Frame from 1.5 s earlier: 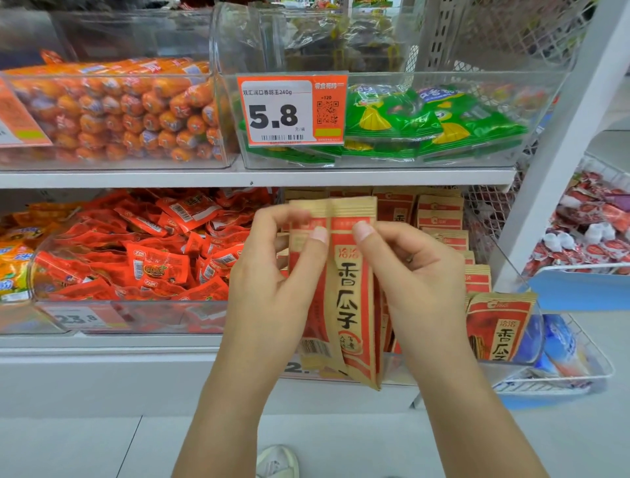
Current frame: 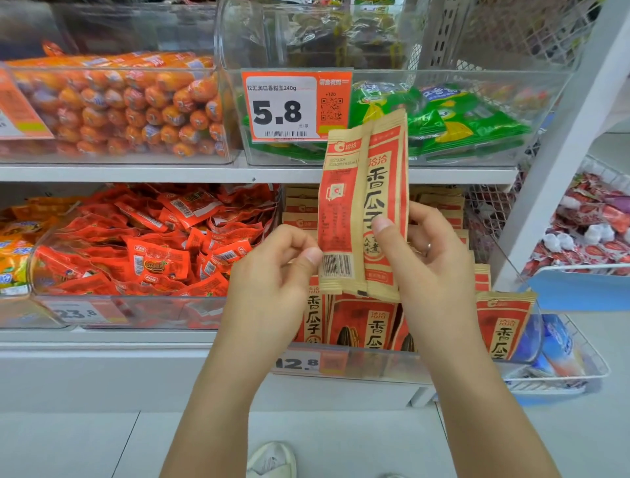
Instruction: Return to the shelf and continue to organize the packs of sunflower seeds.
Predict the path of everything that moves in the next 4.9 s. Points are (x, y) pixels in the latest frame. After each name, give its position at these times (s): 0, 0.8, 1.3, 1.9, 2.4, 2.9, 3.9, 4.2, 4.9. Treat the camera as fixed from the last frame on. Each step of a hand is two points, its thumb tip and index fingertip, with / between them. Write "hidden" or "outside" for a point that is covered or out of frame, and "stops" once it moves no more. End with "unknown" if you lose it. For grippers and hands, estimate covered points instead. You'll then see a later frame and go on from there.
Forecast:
red and tan sunflower seed pack: (362, 209) (344, 263) (355, 270) (311, 224) (390, 180) (371, 186) (294, 281) (300, 302) (306, 314)
left hand: (318, 245)/(322, 261) (359, 262)/(340, 221) (367, 283)/(363, 239) (315, 245)/(317, 241) (375, 267)/(353, 272) (339, 283)/(341, 229) (276, 266)/(273, 247) (282, 287)/(273, 248) (303, 279)/(300, 236)
right hand: (378, 218)/(380, 200) (358, 224)/(352, 215) (383, 219)/(364, 219) (314, 271)/(325, 241) (373, 229)/(386, 209) (323, 254)/(398, 175) (307, 257)/(317, 249) (311, 284)/(327, 276) (332, 285)/(332, 286)

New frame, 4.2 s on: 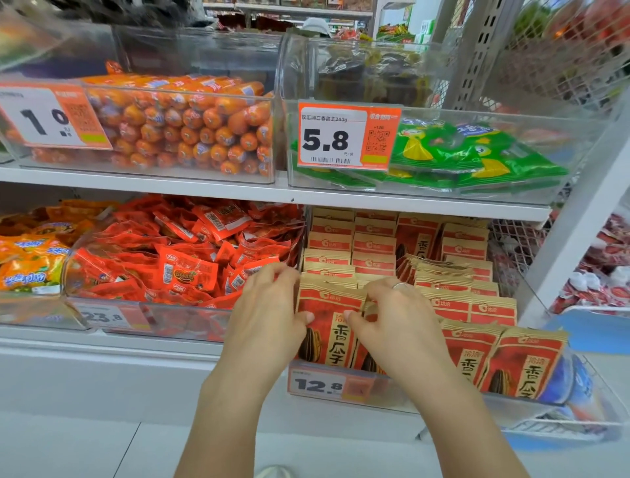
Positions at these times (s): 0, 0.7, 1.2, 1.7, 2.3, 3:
red and tan sunflower seed pack: (328, 323) (335, 336) (337, 318) stops
clear plastic bin of sunflower seed packs: (418, 310) (418, 310) (414, 314) (409, 310) (408, 307) (404, 283)
left hand: (312, 307)/(304, 267) (335, 301)/(335, 258) (405, 375)/(392, 326) (393, 382)/(379, 336) (376, 371)/(360, 349) (370, 320)/(368, 314)
right hand: (342, 306)/(356, 299) (368, 310)/(366, 310) (424, 414)/(425, 384) (417, 398)/(422, 360) (431, 374)/(426, 366) (432, 328)/(431, 323)

